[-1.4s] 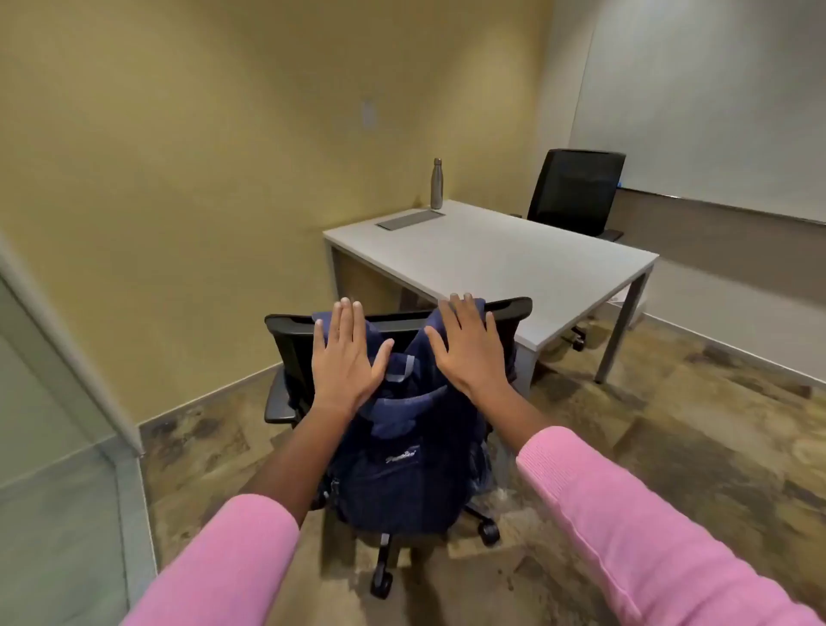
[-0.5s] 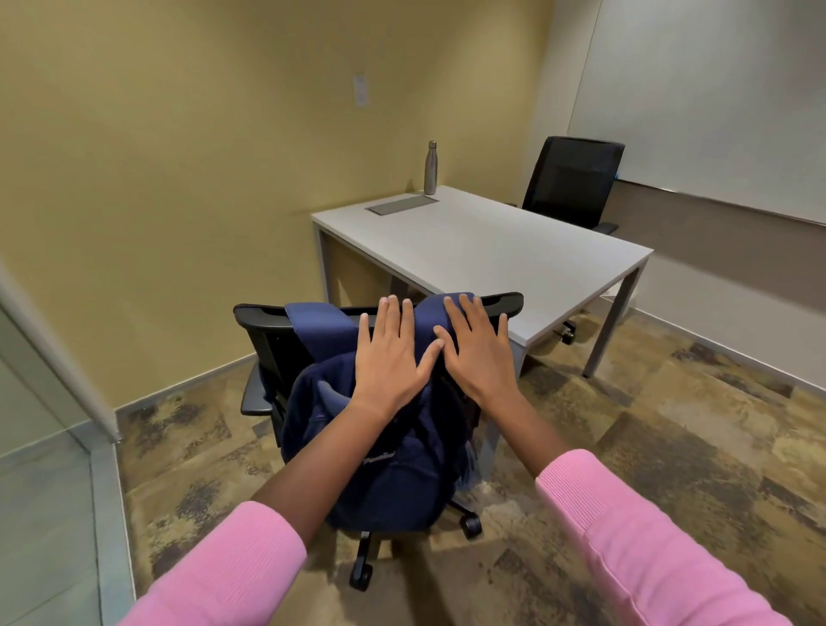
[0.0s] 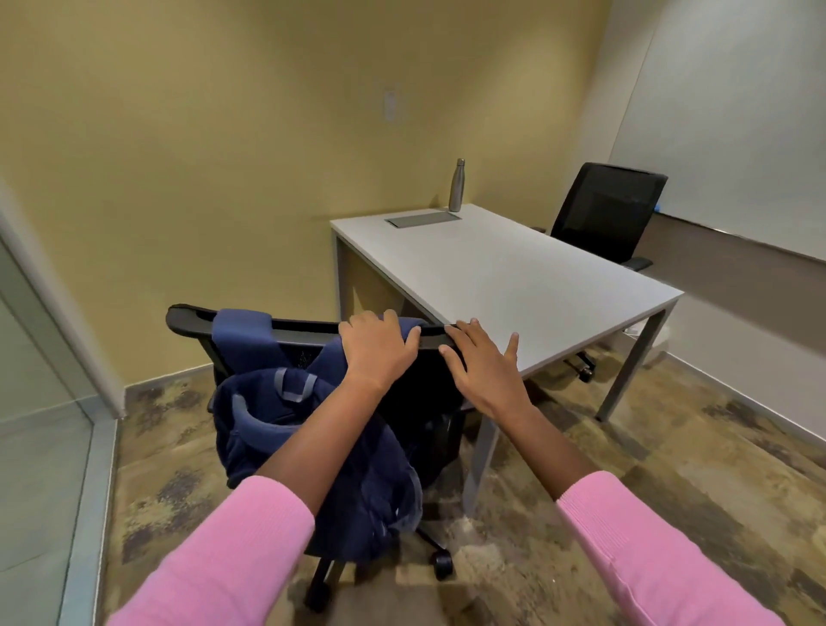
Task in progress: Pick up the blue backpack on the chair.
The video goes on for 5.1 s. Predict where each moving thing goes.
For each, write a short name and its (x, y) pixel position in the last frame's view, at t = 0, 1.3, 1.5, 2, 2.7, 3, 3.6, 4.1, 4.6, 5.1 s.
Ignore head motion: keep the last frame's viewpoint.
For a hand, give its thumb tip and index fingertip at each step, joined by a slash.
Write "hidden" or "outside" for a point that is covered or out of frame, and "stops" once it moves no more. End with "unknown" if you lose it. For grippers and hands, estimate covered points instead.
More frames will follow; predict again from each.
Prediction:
blue backpack: (329, 471) (343, 455) (372, 463) (383, 454) (363, 465) (330, 484) (255, 505) (256, 486) (243, 490) (254, 514)
black office chair: (394, 413) (385, 405) (419, 415) (412, 417) (370, 441) stops
left hand: (413, 325)/(382, 324) (443, 317)/(415, 302) (490, 321)/(453, 311) (506, 323)/(471, 302) (491, 369)/(463, 325) (412, 393)/(422, 332) (328, 435)/(349, 375) (227, 461)/(195, 449) (216, 450)/(211, 435) (270, 455)/(265, 445)
right hand: (445, 343)/(448, 323) (417, 299)/(430, 319) (451, 300)/(457, 321) (485, 309)/(470, 310) (457, 391)/(469, 350) (436, 417)/(449, 370) (365, 431)/(363, 375) (362, 397)/(342, 354) (321, 432)/(316, 378) (268, 463)/(304, 405)

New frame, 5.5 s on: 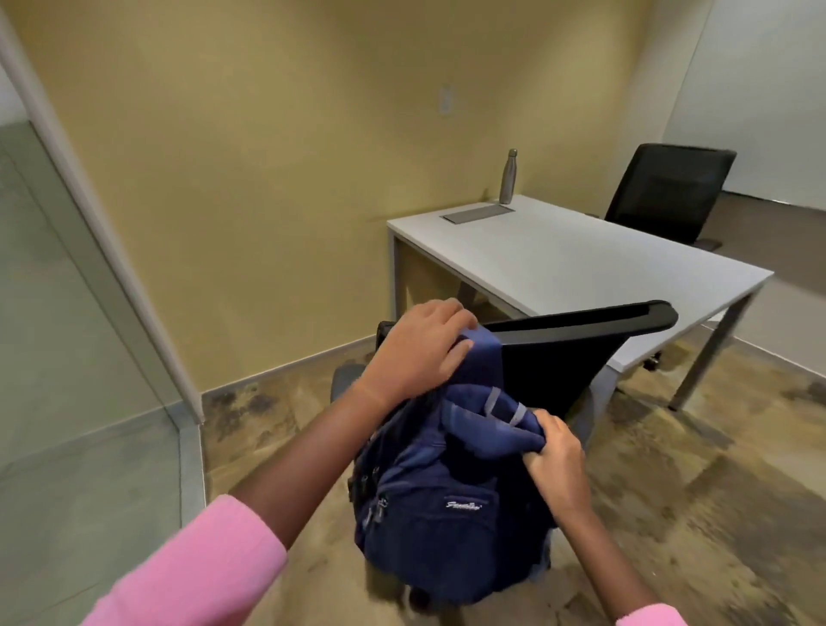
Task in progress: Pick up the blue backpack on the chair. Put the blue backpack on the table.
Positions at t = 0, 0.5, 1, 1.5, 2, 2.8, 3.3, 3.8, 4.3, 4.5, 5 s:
blue backpack: (445, 497) (482, 491) (483, 489) (510, 462) (478, 450) (279, 402) (257, 315) (244, 281) (250, 257) (247, 244) (260, 221)
left hand: (471, 339)/(466, 330) (527, 328)/(527, 329) (521, 310)/(507, 334) (424, 268)/(424, 303) (340, 292)/(387, 310) (79, 284)/(152, 295) (167, 217)/(145, 218) (172, 192)/(152, 185) (201, 170)/(193, 170) (198, 169)/(192, 173) (213, 152)/(208, 156)
right hand: (531, 448)/(525, 423) (576, 456)/(568, 423) (566, 441)/(574, 420) (585, 380)/(573, 350) (528, 327)/(519, 299) (287, 245)/(281, 229) (264, 144)/(262, 138) (279, 167)/(275, 159) (292, 170)/(307, 156) (277, 177)/(307, 184) (277, 191)/(304, 192)

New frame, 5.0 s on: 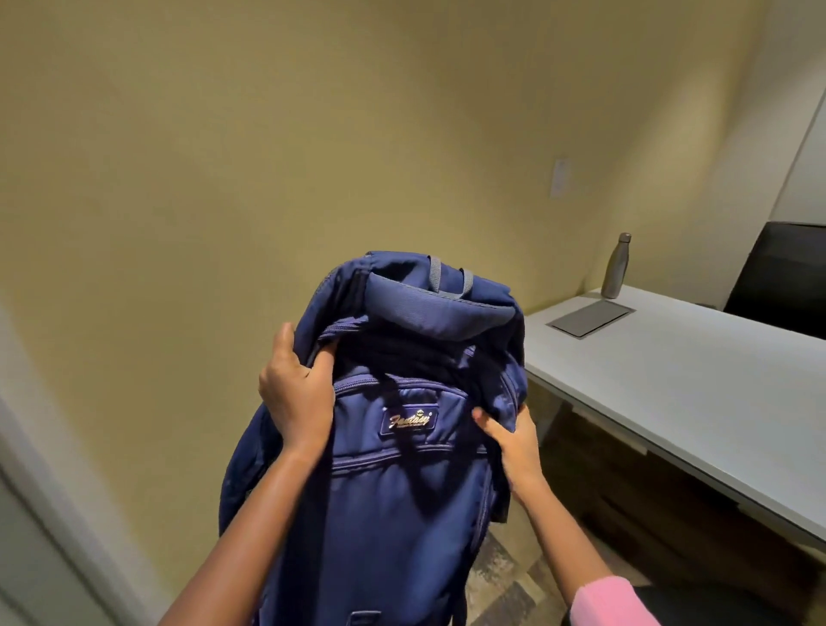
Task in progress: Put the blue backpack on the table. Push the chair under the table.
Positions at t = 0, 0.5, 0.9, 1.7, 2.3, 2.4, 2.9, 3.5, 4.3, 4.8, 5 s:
blue backpack: (394, 452) (421, 345) (450, 292) (526, 256) (528, 263) (529, 264) (532, 273) stops
left hand: (324, 336)/(311, 346) (357, 267)/(353, 265) (403, 229)/(398, 222) (495, 213)/(486, 207) (511, 229)/(503, 230) (513, 227)/(502, 231) (528, 264)/(516, 244) (538, 340)/(532, 316) (511, 356)/(502, 340) (511, 419)/(500, 402) (510, 470)/(495, 461)
right hand: (465, 412)/(487, 383) (483, 298)/(500, 288) (508, 256)/(520, 251) (568, 211)/(573, 211) (559, 220)/(559, 222) (559, 222)/(559, 224) (558, 253)/(566, 250) (547, 310)/(562, 313) (523, 351)/(544, 367) (526, 418)/(549, 422) (525, 459)/(546, 457)

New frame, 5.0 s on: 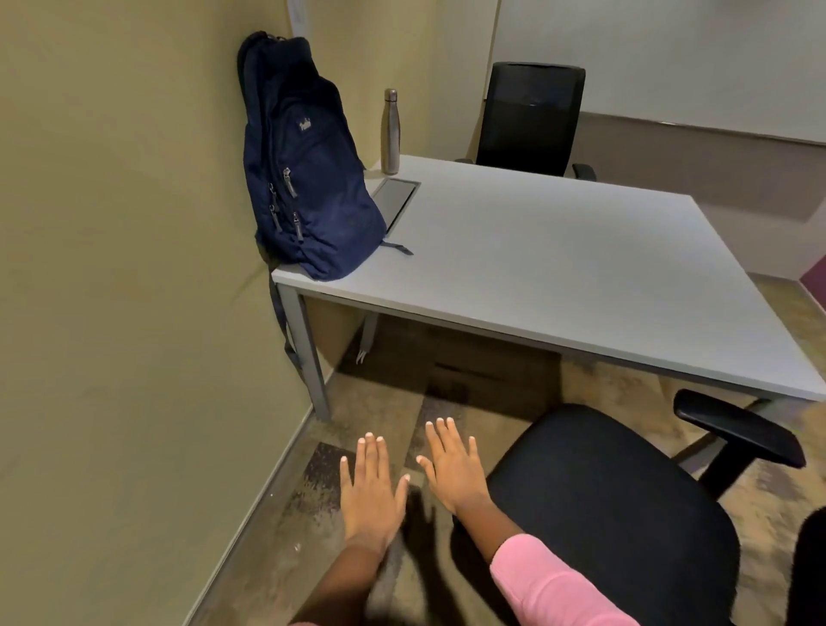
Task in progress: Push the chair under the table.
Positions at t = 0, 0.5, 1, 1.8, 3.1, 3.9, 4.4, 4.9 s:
black office chair: (626, 529) (626, 529) (626, 529) (626, 529) (626, 529) outside outside outside
left hand: (405, 473)/(377, 459) (456, 600)/(401, 537) outside/(495, 608) outside outside outside outside outside
right hand: (417, 449)/(430, 422) (462, 574)/(468, 517) outside/(571, 590) outside outside outside outside outside

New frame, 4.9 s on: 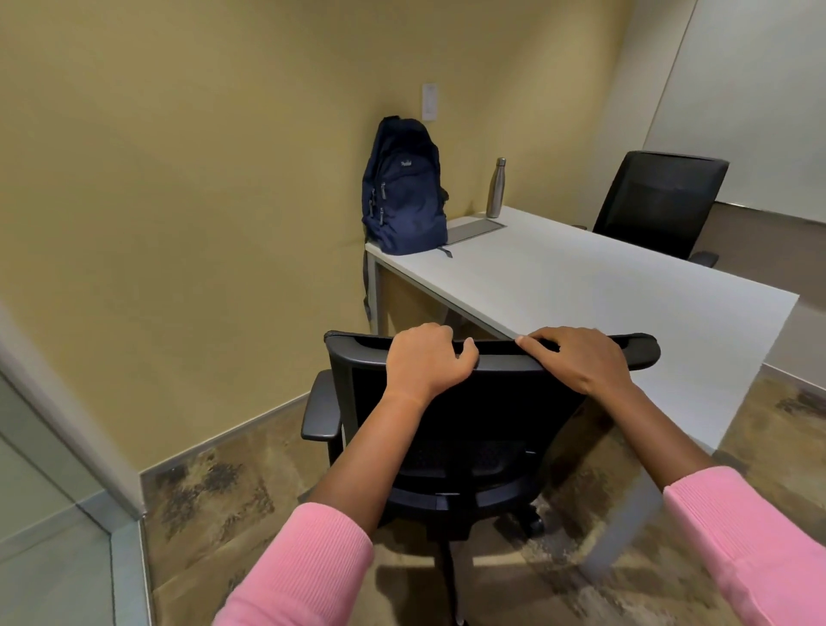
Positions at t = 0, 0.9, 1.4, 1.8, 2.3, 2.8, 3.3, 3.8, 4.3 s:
black office chair: (467, 436) (393, 375) (357, 377) (329, 361) (347, 331) (384, 297) (411, 274) (417, 257) (401, 245)
left hand: (470, 336)/(440, 357) (341, 258)/(349, 271) (302, 263)/(316, 278) (271, 250)/(309, 258) (310, 231)/(338, 245) (369, 217)/(371, 234) (411, 208)/(410, 220) (424, 202)/(426, 214) (402, 224)/(407, 203)
right hand: (517, 332)/(524, 338) (394, 277)/(412, 285) (338, 278)/(372, 302) (300, 268)/(343, 285) (345, 250)/(370, 262) (400, 233)/(415, 243) (438, 222)/(450, 233) (451, 217)/(461, 228) (432, 242)/(448, 223)

